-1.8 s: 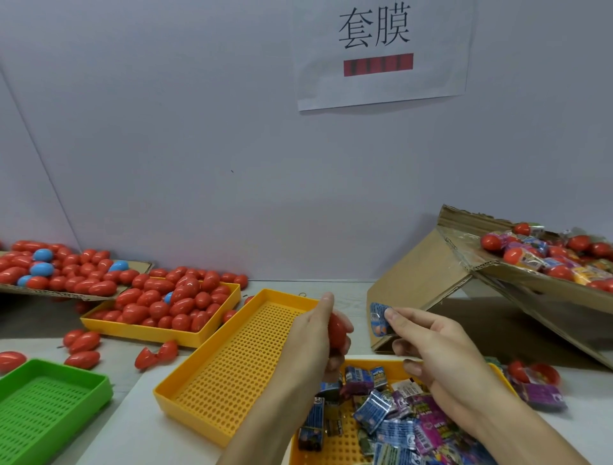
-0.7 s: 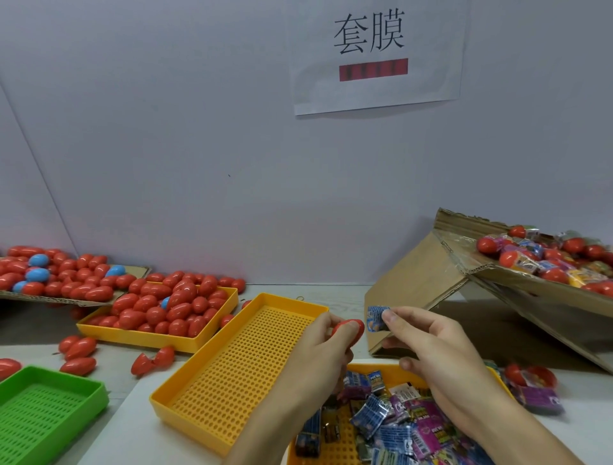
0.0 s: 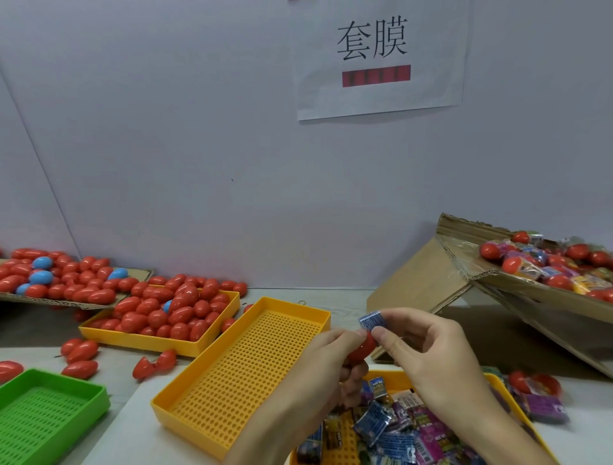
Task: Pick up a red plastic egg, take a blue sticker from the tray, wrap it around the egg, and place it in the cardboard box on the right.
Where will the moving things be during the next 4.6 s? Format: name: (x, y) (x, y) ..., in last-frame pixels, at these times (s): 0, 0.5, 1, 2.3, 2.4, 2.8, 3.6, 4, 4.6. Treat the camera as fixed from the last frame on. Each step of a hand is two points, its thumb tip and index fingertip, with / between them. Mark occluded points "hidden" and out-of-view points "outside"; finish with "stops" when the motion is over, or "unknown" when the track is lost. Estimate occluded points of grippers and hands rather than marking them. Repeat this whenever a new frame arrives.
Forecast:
red plastic egg: (362, 347) (364, 340) (370, 338) (373, 345) (372, 345) (369, 345) (365, 331) (364, 331) (356, 339)
blue printed sleeve sticker: (373, 322) (377, 323) (380, 320) (385, 335) (384, 336) (380, 336) (375, 324) (372, 324) (361, 331)
left hand: (367, 332)/(372, 345) (375, 334)/(371, 342) (374, 330)/(376, 341) (394, 351)/(375, 344) (393, 352)/(373, 343) (390, 346)/(375, 341) (376, 327)/(373, 326) (374, 324)/(369, 329) (379, 333)/(379, 346)
right hand: (373, 331)/(368, 317) (378, 335)/(378, 297) (378, 336)/(389, 286) (387, 326)/(387, 296) (387, 327)/(387, 296) (380, 332)/(381, 303) (355, 357)/(363, 297) (355, 357)/(364, 297) (351, 370)/(353, 301)

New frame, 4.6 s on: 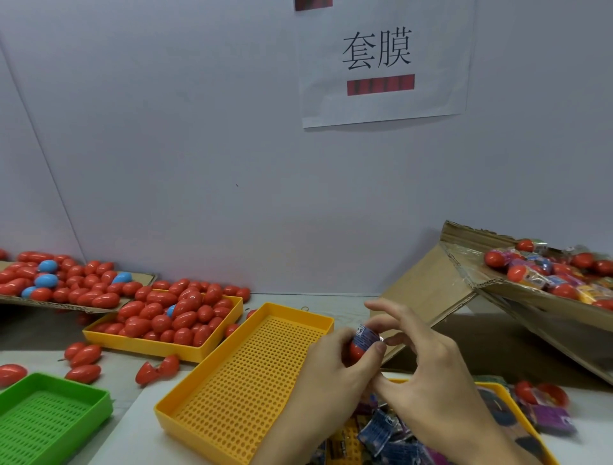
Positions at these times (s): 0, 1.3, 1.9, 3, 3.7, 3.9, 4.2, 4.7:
red plastic egg: (361, 346) (365, 340) (360, 355) (352, 345) (349, 344) (335, 340) (327, 340) (333, 357)
blue printed sleeve sticker: (366, 338) (371, 332) (369, 340) (378, 339) (386, 330) (368, 326) (361, 331) (363, 331)
left hand: (384, 340)/(384, 353) (367, 318)/(393, 344) (366, 327)/(382, 336) (380, 340)/(387, 326) (383, 334)/(374, 346) (374, 329)/(358, 343) (360, 329)/(344, 345) (362, 331)/(357, 343)
right hand: (356, 377)/(359, 308) (352, 364)/(372, 300) (347, 377)/(363, 304) (387, 335)/(374, 304) (393, 332)/(373, 309) (385, 330)/(382, 315) (387, 332)/(372, 327) (364, 351)/(361, 348)

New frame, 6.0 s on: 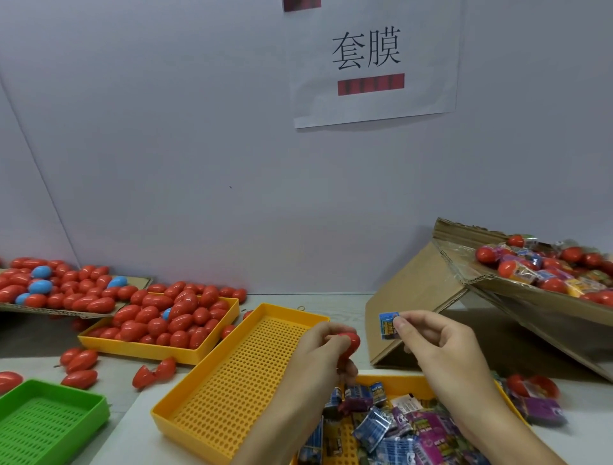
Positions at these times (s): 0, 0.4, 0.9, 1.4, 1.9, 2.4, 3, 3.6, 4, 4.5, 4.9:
red plastic egg: (348, 343) (352, 334) (357, 330) (361, 333) (361, 332) (366, 334) (365, 336) (358, 329) (367, 331) (362, 331) (359, 334)
blue printed sleeve sticker: (390, 325) (373, 326) (370, 326) (371, 324) (372, 329) (379, 330) (375, 333) (367, 322) (373, 324) (370, 322) (365, 327)
left hand: (344, 339)/(356, 335) (347, 322)/(355, 322) (354, 322)/(359, 319) (361, 323)/(366, 319) (369, 331)/(363, 317) (375, 339)/(368, 320) (380, 342)/(368, 322) (366, 330)/(365, 314) (367, 324)/(369, 319) (376, 322)/(369, 312) (377, 329)/(375, 351)
right hand: (397, 318)/(391, 316) (381, 328)/(375, 325) (376, 334)/(373, 319) (383, 331)/(378, 317) (377, 334)/(378, 327) (384, 332)/(375, 320) (382, 337)/(373, 322) (356, 351)/(370, 297) (351, 358)/(369, 301) (354, 360)/(368, 307) (353, 364)/(365, 304)

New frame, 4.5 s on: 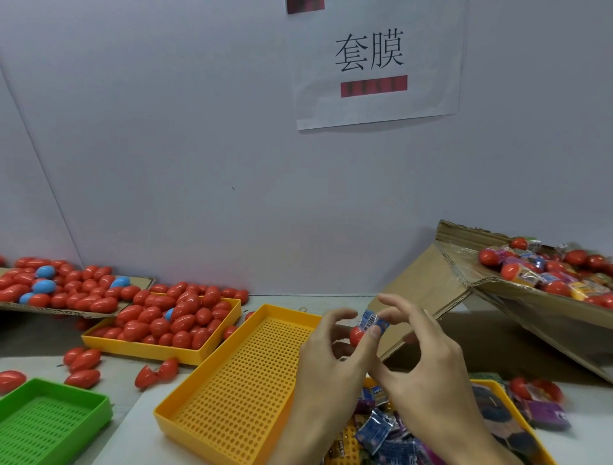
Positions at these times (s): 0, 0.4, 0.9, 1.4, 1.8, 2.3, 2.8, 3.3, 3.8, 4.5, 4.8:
red plastic egg: (364, 333) (361, 336) (351, 345) (359, 336) (362, 341) (361, 339) (366, 335) (368, 338) (366, 339) (333, 333) (346, 279)
blue printed sleeve sticker: (373, 324) (367, 329) (354, 340) (358, 333) (363, 338) (362, 335) (367, 333) (371, 338) (368, 339) (334, 330) hidden
left hand: (378, 325)/(372, 314) (379, 331)/(377, 354) (376, 337)/(379, 350) (380, 333)/(385, 348) (350, 316)/(388, 338) (338, 320)/(379, 340) (343, 321)/(380, 333) (357, 323)/(387, 326) (353, 325)/(376, 331) (334, 327)/(344, 331) (355, 263)/(352, 274)
right hand: (356, 362)/(370, 309) (355, 366)/(368, 306) (350, 374)/(354, 305) (355, 361)/(356, 308) (352, 366)/(359, 310) (352, 366)/(367, 308) (358, 364)/(376, 303) (368, 355)/(369, 303) (364, 358)/(368, 305) (360, 347)/(371, 294) (369, 344)/(368, 309)

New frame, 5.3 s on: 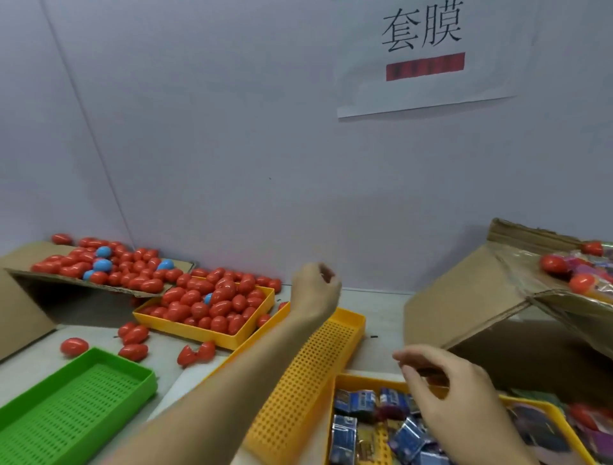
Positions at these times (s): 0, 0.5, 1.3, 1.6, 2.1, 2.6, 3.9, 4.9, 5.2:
red plastic egg: hidden hidden (415, 334) (409, 344) (368, 338) (356, 339) (378, 346) (379, 363) (375, 372)
blue printed sleeve sticker: (409, 439) (409, 439) (409, 439) (409, 439) (409, 439) hidden (417, 388) (447, 350) (455, 339)
green printed sleeve sticker: hidden hidden hidden hidden hidden hidden (429, 381) (431, 361) (413, 384)
left hand: (333, 277)/(337, 280) (248, 283)/(247, 283) (428, 335)/(425, 320) (416, 359)/(403, 325) (362, 328)/(367, 323) (375, 330)/(353, 319) (403, 346)/(391, 329) (428, 360)/(425, 366) (408, 381)/(416, 381)
right hand: (399, 375)/(387, 369) (392, 381)/(380, 373) (426, 332)/(396, 338) (419, 334)/(390, 338) (417, 341)/(398, 333) (374, 457)/(399, 441) (412, 395)/(418, 365) (425, 374)/(422, 332) (448, 336)/(452, 322)

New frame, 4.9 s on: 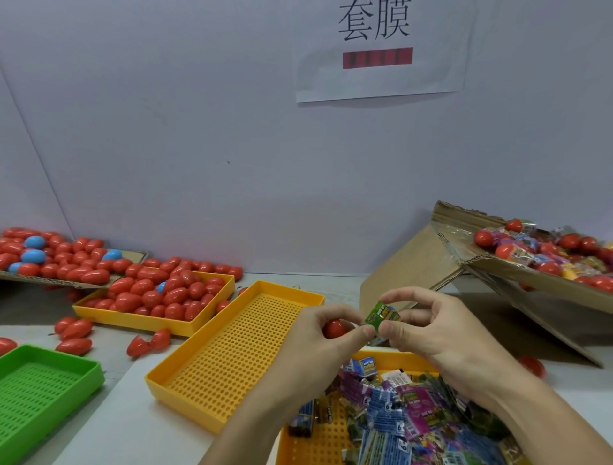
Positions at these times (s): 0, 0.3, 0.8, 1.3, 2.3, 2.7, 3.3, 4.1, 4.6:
red plastic egg: (335, 330) (332, 340) (330, 327) (325, 327) (334, 349) (330, 345) (323, 330) (330, 343) (337, 312)
blue printed sleeve sticker: (396, 316) (403, 306) (374, 313) (370, 317) (368, 321) (363, 313) (358, 317) (368, 310) (381, 310)
green printed sleeve sticker: (381, 318) (366, 345) (356, 381) stops
left hand: (379, 322)/(377, 329) (362, 345)/(369, 344) (377, 313)/(371, 314) (365, 307)/(371, 329) (373, 309)/(355, 345) (369, 318)/(363, 328) (356, 320)/(358, 334) (352, 315)/(361, 321) (345, 313)/(338, 304)
right hand: (376, 331)/(375, 298) (397, 301)/(400, 290) (382, 318)/(371, 309) (379, 300)/(357, 306) (372, 312)/(361, 320) (378, 309)/(362, 304) (369, 312)/(354, 312) (378, 298)/(363, 300) (388, 300)/(380, 300)

